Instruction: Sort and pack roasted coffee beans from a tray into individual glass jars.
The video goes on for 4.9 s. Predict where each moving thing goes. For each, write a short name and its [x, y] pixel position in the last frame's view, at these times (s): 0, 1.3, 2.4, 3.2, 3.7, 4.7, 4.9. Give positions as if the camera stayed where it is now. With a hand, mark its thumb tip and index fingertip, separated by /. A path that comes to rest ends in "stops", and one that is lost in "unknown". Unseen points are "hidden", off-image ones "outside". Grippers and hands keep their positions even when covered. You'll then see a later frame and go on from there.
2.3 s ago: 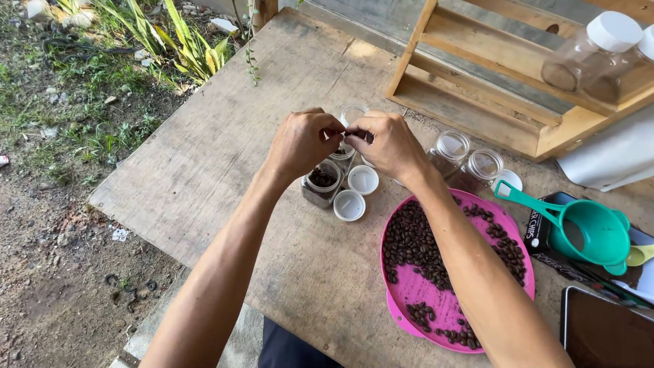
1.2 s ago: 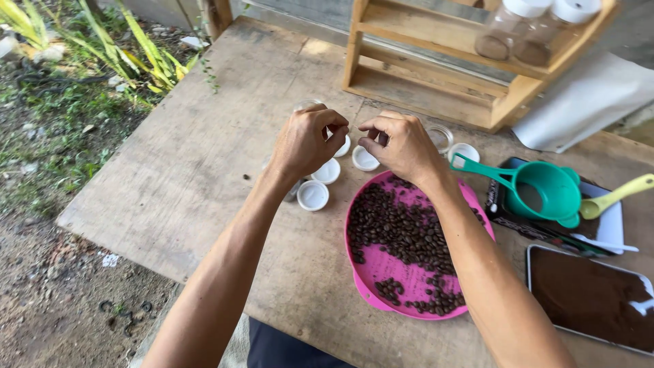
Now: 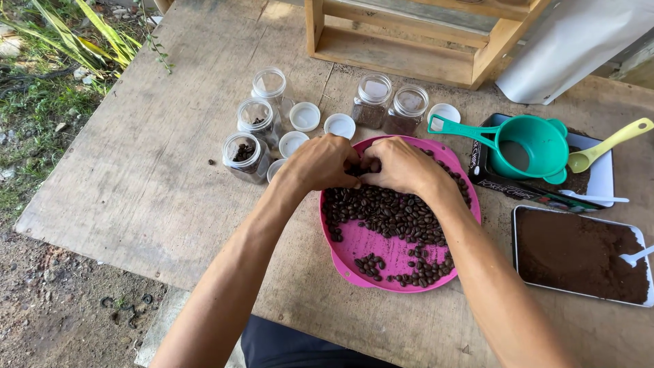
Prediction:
handful of roasted coffee beans: [363, 167] [366, 124] [240, 96] [240, 98] hidden hidden hidden
left hand: [357, 180]/[356, 170] [354, 131]/[353, 129] [237, 102]/[233, 102] [234, 97]/[235, 95] [257, 94]/[254, 93] [411, 153]/[414, 140] [421, 160]/[422, 146]
right hand: [363, 182]/[363, 174] [356, 131]/[364, 128] [236, 100]/[238, 97] [229, 99]/[234, 96] [262, 107]/[262, 95] [439, 157]/[438, 139] [448, 167]/[447, 149]

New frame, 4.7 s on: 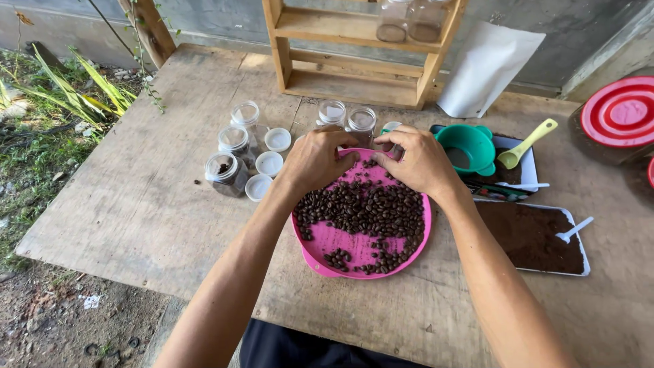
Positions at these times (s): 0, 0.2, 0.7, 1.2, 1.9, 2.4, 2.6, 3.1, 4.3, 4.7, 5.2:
handful of roasted coffee beans: hidden hidden hidden [352, 159] [348, 161] [349, 157] [350, 141] [307, 134] [216, 135] hidden hidden
left hand: [355, 155]/[358, 146] [363, 160]/[364, 150] [364, 159]/[365, 148] [341, 160]/[341, 156] [335, 160]/[333, 162] [343, 158]/[337, 160] [344, 140]/[338, 146] [297, 134]/[292, 139] [208, 137]/[210, 135] [224, 136]/[217, 137] [286, 147]/[282, 148]
right hand: [375, 156]/[373, 143] [385, 164]/[382, 150] [383, 164]/[380, 151] [357, 166]/[355, 155] [342, 168]/[352, 165] [345, 163]/[356, 163] [348, 146]/[352, 144] [304, 136]/[307, 133] [208, 132]/[210, 130] [223, 138]/[225, 132] [292, 157]/[293, 146]

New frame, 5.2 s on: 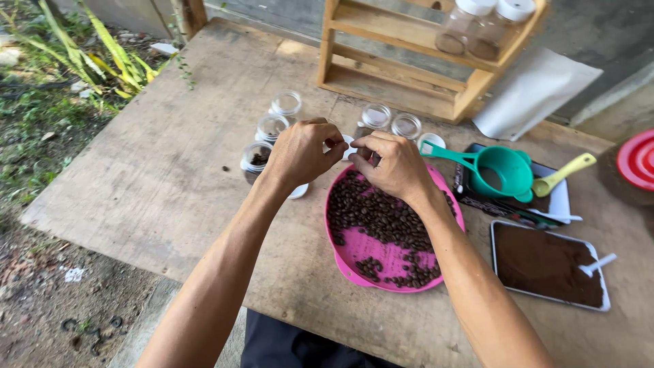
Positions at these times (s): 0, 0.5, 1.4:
left hand: [344, 147]/[338, 146] [409, 181]/[409, 169] [513, 211]/[522, 193]
right hand: [350, 157]/[352, 147] [420, 193]/[421, 176] [526, 222]/[530, 206]

